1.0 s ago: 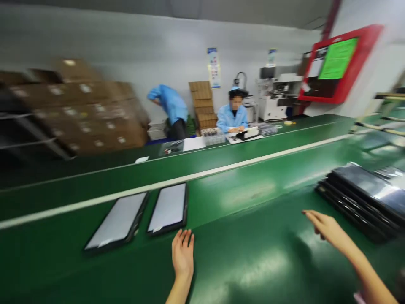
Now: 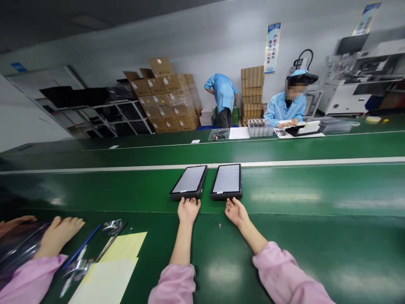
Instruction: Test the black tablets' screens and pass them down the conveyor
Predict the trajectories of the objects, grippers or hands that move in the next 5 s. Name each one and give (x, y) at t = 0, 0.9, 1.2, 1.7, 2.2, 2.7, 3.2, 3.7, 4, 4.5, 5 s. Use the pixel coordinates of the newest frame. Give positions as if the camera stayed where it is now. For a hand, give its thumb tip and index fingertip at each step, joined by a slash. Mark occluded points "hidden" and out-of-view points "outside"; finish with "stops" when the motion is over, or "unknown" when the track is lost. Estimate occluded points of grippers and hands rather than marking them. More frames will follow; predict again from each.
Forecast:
black tablet: (189, 182) (225, 251) stops
black tablet: (227, 181) (278, 261) stops
right hand: (230, 198)/(233, 200) outside (262, 286)/(257, 263) (277, 282)/(271, 263) (282, 277)/(279, 251) (274, 276)/(271, 251) (283, 246)/(281, 226) (288, 219)/(275, 216) (291, 215)/(278, 215) (295, 213)/(282, 220) (297, 212)/(282, 212)

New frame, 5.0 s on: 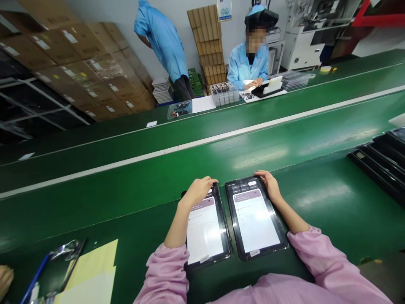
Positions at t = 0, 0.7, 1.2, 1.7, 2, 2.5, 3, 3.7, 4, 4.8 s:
left hand: (213, 179)/(219, 183) (222, 191)/(228, 184) (214, 189)/(217, 179) (207, 187)/(212, 185) (209, 205)/(213, 189) (208, 188)/(211, 188) (216, 221)/(212, 182) (219, 209)/(221, 199) (220, 209)/(222, 202) (219, 205)/(220, 195)
right hand: (266, 171)/(255, 174) (268, 172)/(257, 176) (269, 173)/(256, 170) (259, 179)/(254, 173) (257, 185)/(257, 171) (261, 177)/(262, 168) (260, 200)/(264, 176) (264, 191)/(266, 188) (263, 192)/(267, 192) (264, 191)/(264, 188)

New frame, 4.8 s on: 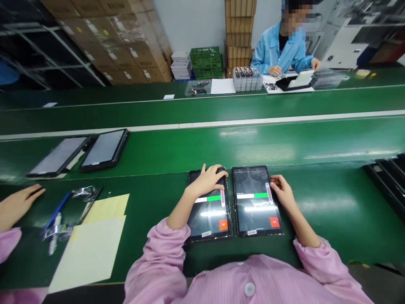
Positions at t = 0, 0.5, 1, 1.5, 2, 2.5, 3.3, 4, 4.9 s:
left hand: (224, 185)/(226, 177) (222, 187)/(226, 178) (225, 189)/(226, 182) (224, 183)/(227, 182) (223, 182)/(227, 182) (190, 177)/(194, 170) (188, 171)/(195, 171) (196, 207)/(191, 168) (229, 185)/(226, 174)
right hand: (269, 182)/(270, 179) (269, 181)/(272, 182) (269, 181)/(271, 182) (269, 181)/(272, 182) (270, 182)/(270, 178) (269, 181)/(270, 178) (269, 182)/(270, 178) (268, 187)/(267, 180) (268, 176)/(265, 173)

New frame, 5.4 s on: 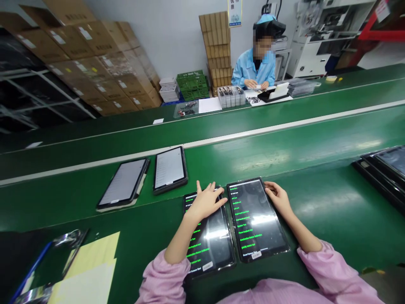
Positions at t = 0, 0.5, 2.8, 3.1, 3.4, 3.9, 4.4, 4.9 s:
black tablet: (208, 231) (208, 231) (284, 205) (293, 206) outside outside outside outside
black tablet: (256, 219) (256, 219) (275, 208) (281, 208) (364, 194) hidden hidden hidden
black tablet: (123, 182) (123, 182) (123, 182) (123, 182) (123, 182) (123, 182) (123, 182) (193, 162)
black tablet: (170, 168) (170, 168) (170, 168) (170, 168) (170, 168) (170, 168) (170, 168) (235, 155)
left hand: (226, 198)/(223, 193) (237, 219)/(230, 203) unknown
right hand: (265, 188)/(263, 184) (268, 191)/(266, 189) (319, 223)/(305, 217) (322, 221)/(314, 211) outside unknown

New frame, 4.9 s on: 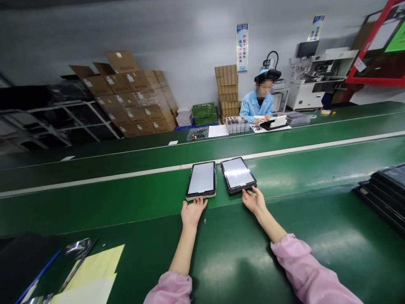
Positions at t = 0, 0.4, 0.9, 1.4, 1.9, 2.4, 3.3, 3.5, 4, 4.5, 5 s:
black tablet: (202, 179) (206, 178) (215, 209) (217, 245) stops
black tablet: (238, 174) (239, 174) (257, 212) (271, 243) stops
left hand: (186, 200)/(192, 197) (199, 196)/(201, 193) (205, 246)/(212, 237) (187, 287)/(191, 279) (198, 279)/(192, 253) (194, 285)/(194, 254) (200, 267)/(198, 242) (203, 266)/(201, 243) (227, 224)/(223, 202) (237, 229)/(235, 208) (225, 214)/(224, 210)
right hand: (248, 186)/(248, 186) (246, 191)/(249, 193) (280, 238)/(275, 253) (283, 265)/(276, 264) (286, 251)/(276, 239) (266, 267)/(259, 249) (275, 252)/(267, 233) (271, 254)/(263, 236) (269, 204)/(263, 199) (273, 206)/(265, 204) (277, 205)/(268, 208)

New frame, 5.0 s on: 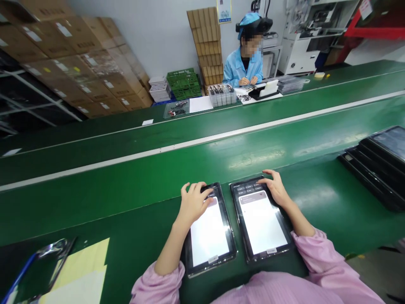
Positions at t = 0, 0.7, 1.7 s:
left hand: (213, 196)/(212, 192) (216, 174)/(218, 187) (213, 183)/(217, 178)
right hand: (266, 181)/(257, 184) (274, 171)/(264, 173) (271, 175)/(261, 176)

